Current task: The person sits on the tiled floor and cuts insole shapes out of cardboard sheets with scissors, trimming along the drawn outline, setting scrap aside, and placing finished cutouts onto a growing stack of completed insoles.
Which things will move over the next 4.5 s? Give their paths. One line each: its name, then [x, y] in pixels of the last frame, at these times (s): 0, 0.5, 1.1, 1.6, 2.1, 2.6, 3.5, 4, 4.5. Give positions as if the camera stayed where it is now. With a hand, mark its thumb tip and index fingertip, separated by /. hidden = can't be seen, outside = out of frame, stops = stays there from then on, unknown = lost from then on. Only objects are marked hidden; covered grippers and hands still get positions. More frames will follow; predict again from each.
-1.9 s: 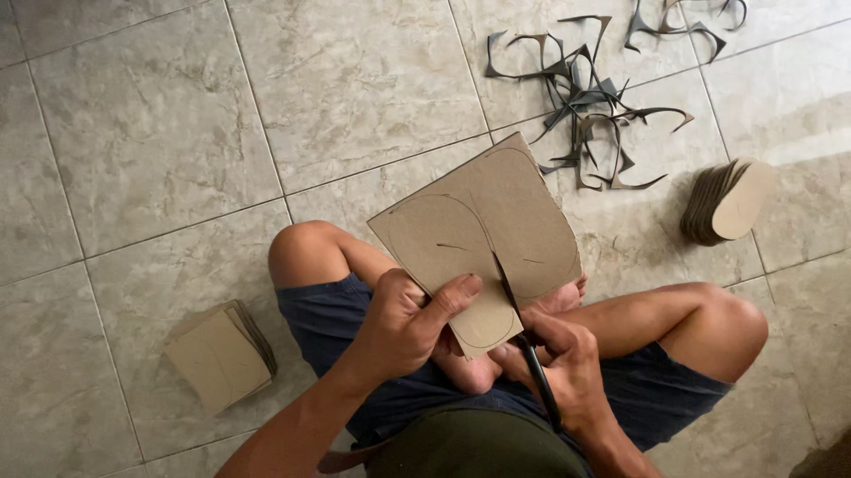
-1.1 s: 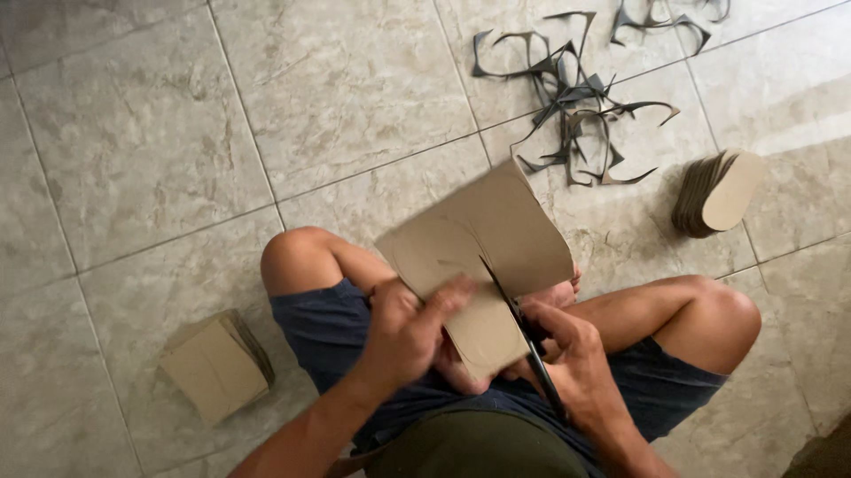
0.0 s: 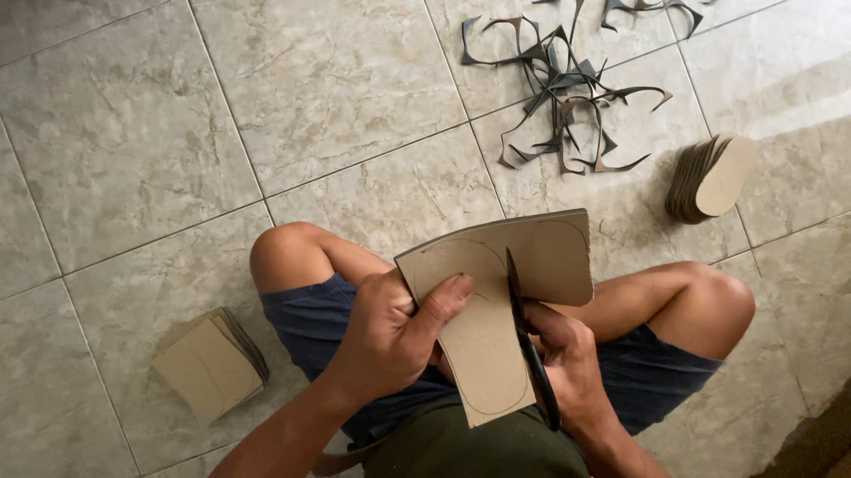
cardboard insole cutout: [472, 321] [468, 333] [457, 349] [441, 355] [433, 308] [420, 324] [412, 310] [404, 297] [417, 253]
cardboard sheet with insole outline: [539, 262] [544, 270] [543, 287] [540, 302] [539, 286] [535, 300] [540, 311] [537, 313] hidden
left hand: [465, 288]/[470, 308] [465, 292]/[464, 311] [464, 308]/[473, 317] [460, 318]/[477, 329] [468, 290]/[480, 287] [466, 309]/[481, 303] [463, 306]/[463, 331] [455, 312]/[456, 317] [425, 262]/[431, 261]
right hand: [502, 350]/[501, 333] [503, 349]/[514, 348] [497, 364]/[501, 345] [503, 373]/[495, 359] [509, 365]/[508, 344] [511, 373]/[492, 325] [522, 384]/[511, 359] [519, 391]/[501, 355] [523, 396]/[500, 362]

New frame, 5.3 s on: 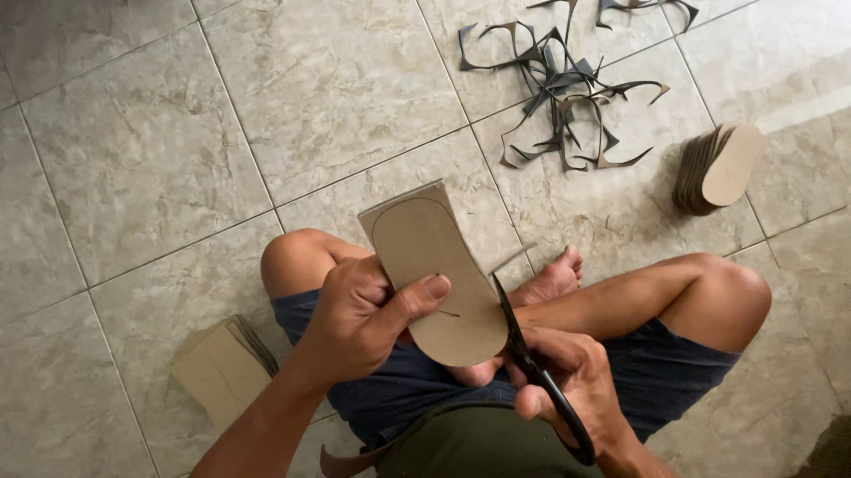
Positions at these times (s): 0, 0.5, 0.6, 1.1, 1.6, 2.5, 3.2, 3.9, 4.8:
black scissors: [524, 353] [526, 357] [525, 357] [545, 371] [541, 352] [539, 358] [527, 352] [521, 351] [529, 338]
cardboard insole cutout: [436, 276] [454, 294] [455, 296] [479, 322] [490, 345] [500, 370] [468, 377] [423, 353] [423, 329]
left hand: [440, 284]/[437, 305] [455, 299]/[452, 321] [455, 299]/[455, 320] [477, 319]/[481, 342] [481, 310]/[487, 306] [489, 328]/[500, 334] [479, 333]/[487, 346] [434, 236]/[454, 273] [468, 315]/[482, 322]
right hand: [523, 408]/[502, 363] [503, 380]/[498, 353] [500, 379]/[506, 367] [512, 379]/[514, 362] [508, 384]/[504, 360] [514, 378]/[506, 355] [505, 380]/[500, 357] [507, 390]/[497, 353] [537, 379]/[501, 327]

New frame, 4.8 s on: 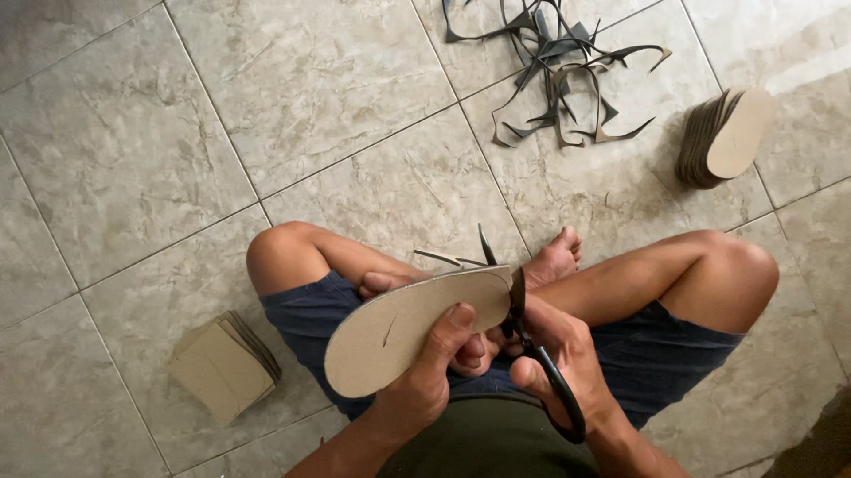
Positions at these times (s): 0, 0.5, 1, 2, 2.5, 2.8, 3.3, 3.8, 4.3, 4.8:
black scissors: [523, 332] [521, 335] [519, 341] [538, 326] [559, 306] [558, 297] [583, 287] [561, 307] [560, 321] [565, 305]
cardboard insole cutout: [412, 327] [404, 308] [395, 281] [398, 272] [491, 288] [488, 269] [522, 281] [518, 319] [507, 326] [470, 314]
left hand: [459, 311]/[474, 317] [455, 305]/[459, 323] [449, 299]/[437, 324] [453, 297]/[449, 307] [471, 291]/[486, 267] [471, 285]/[486, 263] [513, 292]/[524, 241] [494, 278]/[494, 279] [491, 281]/[486, 288] [454, 268]/[463, 262]
right hand: [531, 377]/[495, 319] [530, 381]/[492, 323] [508, 385]/[486, 336] [509, 360]/[515, 352] [519, 332]/[519, 322] [537, 318]/[525, 309] [549, 312]/[533, 299] [532, 337]/[545, 305] [539, 339]/[558, 308] [540, 320]/[557, 319]

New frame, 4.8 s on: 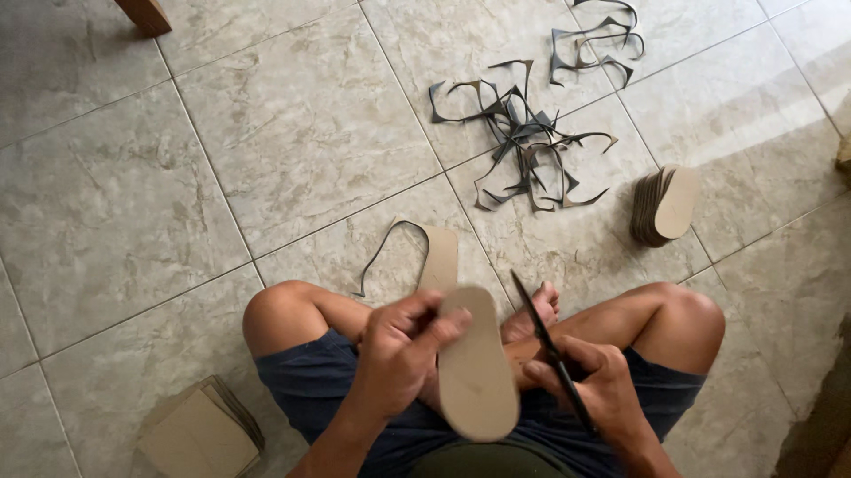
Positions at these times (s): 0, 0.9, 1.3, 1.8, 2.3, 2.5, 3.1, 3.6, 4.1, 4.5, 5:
black scissors: [552, 353] [795, 373] [699, 282] [519, 352] [532, 383] [524, 376] [518, 379] [520, 376] [515, 377] [509, 378] [511, 369]
cardboard insole cutout: [476, 362] [737, 300] [679, 204] stops
cardboard sheet with insole outline: [439, 258] [440, 249] [435, 286] [455, 286] [470, 352] [472, 364] [471, 387] [470, 401] [450, 409] [419, 420] [402, 355]
left hand: [458, 320]/[464, 315] [463, 285]/[444, 233] [452, 270]/[420, 234] [446, 276]/[445, 258] [457, 311]/[460, 321] [464, 321]/[459, 347] [466, 335]/[475, 343] [475, 348]/[484, 350] [475, 356]/[479, 367] [462, 368]/[456, 380] [493, 350]/[498, 346]
right hand: [531, 369]/[545, 367] [754, 346]/[750, 349] [675, 267]/[670, 274] [499, 345]/[498, 369] [495, 375]/[477, 342] [493, 385]/[481, 348] [493, 385]/[491, 374] [499, 392]/[493, 369] [499, 408]/[487, 376] [502, 425]/[494, 404] [505, 405]/[481, 355]

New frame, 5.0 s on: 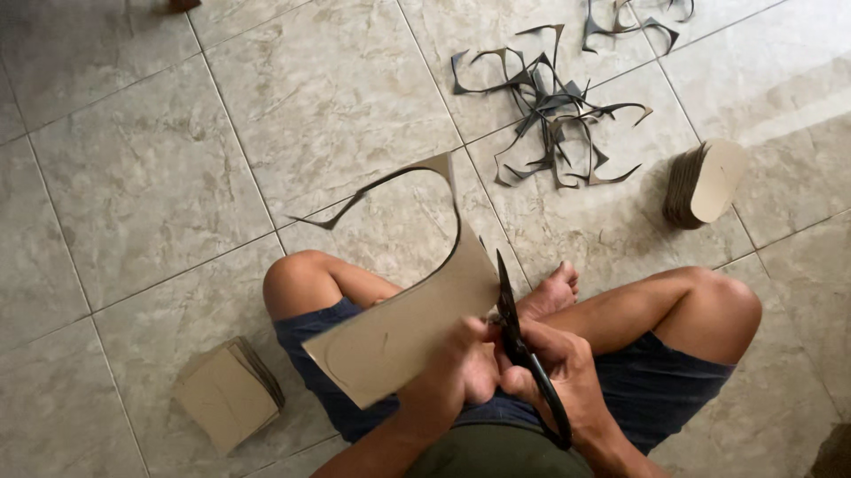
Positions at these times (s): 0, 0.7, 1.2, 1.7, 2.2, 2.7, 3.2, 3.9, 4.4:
black scissors: [516, 345] [527, 353] [520, 350] [521, 353] [511, 357] [514, 361] [516, 367] [539, 387] [541, 372]
cardboard sheet with insole outline: [406, 325] [409, 327] [403, 305] [406, 294] [399, 274] [418, 255] [435, 278] [455, 310] [476, 335]
left hand: [495, 324]/[503, 321] [461, 318]/[477, 335] [456, 303]/[456, 329] [459, 315]/[454, 328] [447, 316]/[440, 327] [432, 264]/[425, 291] [448, 288]/[450, 308] [454, 297]/[467, 310] [472, 311]/[483, 322]
right hand: [505, 380]/[489, 331] [525, 390]/[496, 342] [521, 385]/[495, 348] [523, 394]/[494, 343] [524, 407]/[486, 355] [514, 405]/[493, 377] [491, 403]/[496, 379] [504, 400]/[508, 379] [509, 387]/[509, 378]

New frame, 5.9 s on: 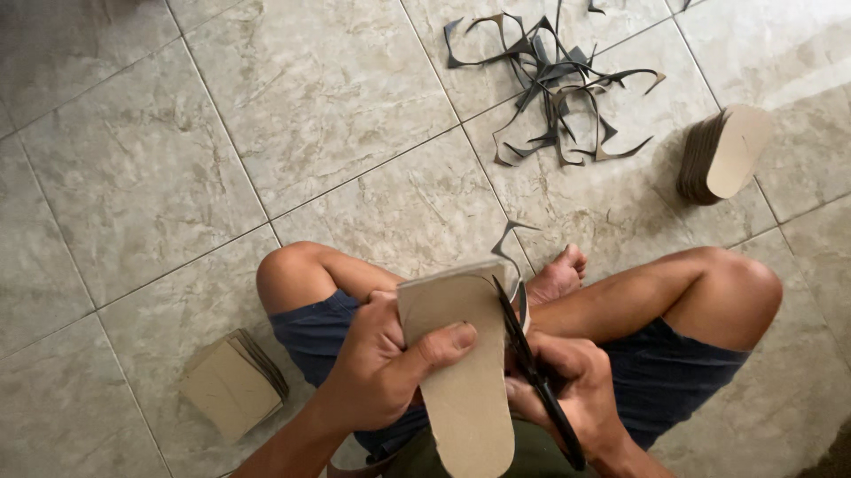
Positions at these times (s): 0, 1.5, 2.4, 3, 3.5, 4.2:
black scissors: [525, 358] [525, 341] [526, 354] [523, 358] [521, 361] [560, 348]
cardboard sheet with insole outline: [460, 366] [417, 309] [407, 323] [402, 319] [401, 315] [413, 305]
thin cardboard scrap strip: hidden [500, 230] [470, 250] [442, 240] [460, 257] [460, 241]
left hand: [460, 336]/[481, 337] [443, 294]/[470, 284] [442, 317]/[462, 331] [447, 316]/[451, 337] [440, 328]/[440, 326] [451, 313]/[467, 302]
right hand: [501, 385]/[515, 372] [515, 386]/[492, 332] [529, 409]/[498, 350] [530, 412]/[507, 374] [533, 426]/[507, 377] [539, 387]/[534, 368]

